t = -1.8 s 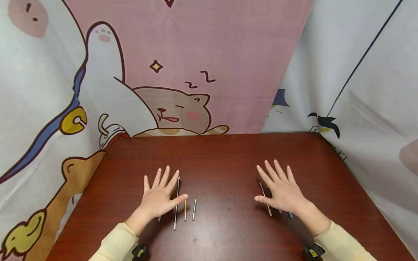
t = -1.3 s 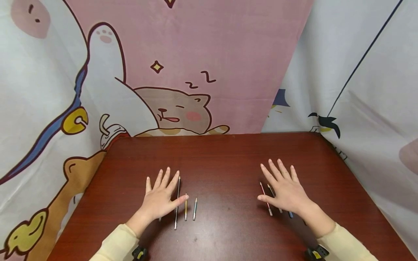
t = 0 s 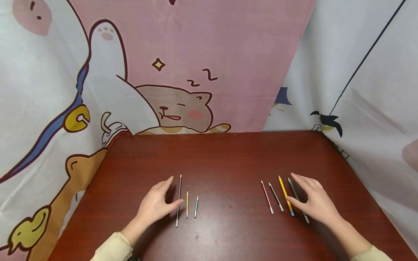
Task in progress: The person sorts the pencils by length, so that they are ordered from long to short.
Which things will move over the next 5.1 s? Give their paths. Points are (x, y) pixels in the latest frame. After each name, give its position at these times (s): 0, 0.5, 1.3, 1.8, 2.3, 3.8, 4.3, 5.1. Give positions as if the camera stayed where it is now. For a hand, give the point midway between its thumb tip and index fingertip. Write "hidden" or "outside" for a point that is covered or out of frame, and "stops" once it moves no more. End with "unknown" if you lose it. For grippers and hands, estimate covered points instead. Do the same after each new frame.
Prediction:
long black pencil: (179, 200) (179, 200) (179, 200) (177, 200) (178, 200) (179, 193) (175, 188) (177, 179)
long teal pencil: (298, 199) (298, 199) (298, 199) (299, 200) (300, 198) (302, 192) (303, 191) (267, 177)
left hand: (181, 189) (181, 192) (183, 196) (183, 196) (183, 196) (182, 193) (178, 189) (181, 177)
right hand: (294, 187) (299, 192) (302, 193) (302, 195) (304, 195) (307, 189) (307, 185) (272, 172)

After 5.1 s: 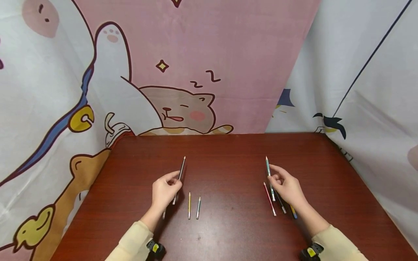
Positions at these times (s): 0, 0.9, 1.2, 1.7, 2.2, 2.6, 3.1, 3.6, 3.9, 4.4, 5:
long black pencil: (180, 180) (185, 168) stops
long teal pencil: (270, 178) (232, 174) (227, 173) (220, 173) (216, 173) (210, 171) (202, 170) (199, 169) (198, 169) stops
left hand: (184, 178) (188, 166) stops
right hand: (274, 173) (236, 168) (230, 167) (223, 166) (220, 166) (214, 164) (207, 163) (203, 163) (202, 163) (201, 163) (200, 166)

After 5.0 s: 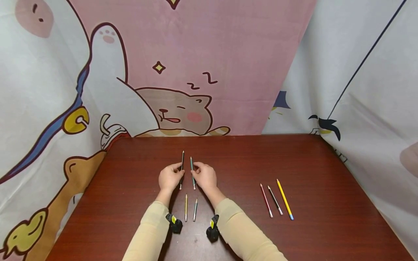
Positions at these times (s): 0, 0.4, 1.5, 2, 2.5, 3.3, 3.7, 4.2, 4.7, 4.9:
left hand: (187, 167) (187, 167) (187, 167) (187, 166) (184, 166) (177, 174) (175, 180) (167, 186) (161, 189) (161, 190)
right hand: (197, 168) (195, 170) (193, 169) (194, 169) (197, 169) (209, 178) (224, 186) (247, 188) (275, 185) (284, 186)

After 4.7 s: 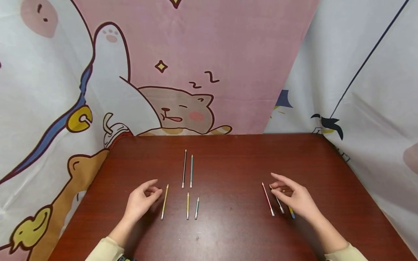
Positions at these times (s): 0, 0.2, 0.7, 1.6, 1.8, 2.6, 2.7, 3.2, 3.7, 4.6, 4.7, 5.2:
thick yellow pencil with blue end: (292, 213) (292, 213) (292, 213) (292, 213) (292, 213) (290, 198) (290, 198) (292, 196) stops
left hand: (163, 187) (163, 188) (163, 191) (171, 195) (172, 196) (172, 197) (172, 197) (170, 197) (169, 197) stops
right hand: (276, 184) (286, 185) (297, 188) (292, 193) (293, 193) (291, 194) (292, 194) (293, 193) stops

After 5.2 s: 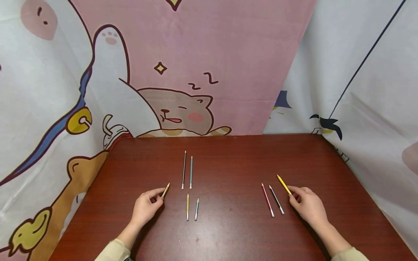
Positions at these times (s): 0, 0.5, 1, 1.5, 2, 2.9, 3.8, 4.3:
thick yellow pencil with blue end: (290, 194) (291, 192) (296, 188) (288, 186) (268, 181) (232, 175) (209, 174) (204, 172)
medium pale yellow pencil: (162, 198) (161, 198) (160, 198) (163, 194) (168, 190) (176, 185) (180, 181) (182, 177)
left hand: (167, 196) (167, 195) (166, 193) (168, 190) (173, 186) (180, 181) (186, 176) (187, 175)
right hand: (295, 193) (297, 191) (301, 187) (293, 184) (273, 180) (236, 173) (213, 171) (207, 169)

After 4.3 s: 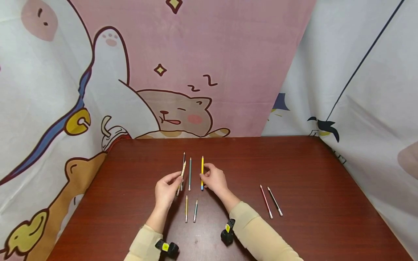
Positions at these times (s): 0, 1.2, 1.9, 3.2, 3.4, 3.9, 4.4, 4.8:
medium pale yellow pencil: (181, 178) (183, 176) (187, 175) (201, 172) (202, 173) (203, 173) stops
left hand: (186, 176) (187, 174) (190, 172) (206, 169) (207, 168) (207, 169) stops
right hand: (206, 170) (202, 173) (201, 172) (229, 169) (233, 170) (240, 172) (245, 170) (246, 169)

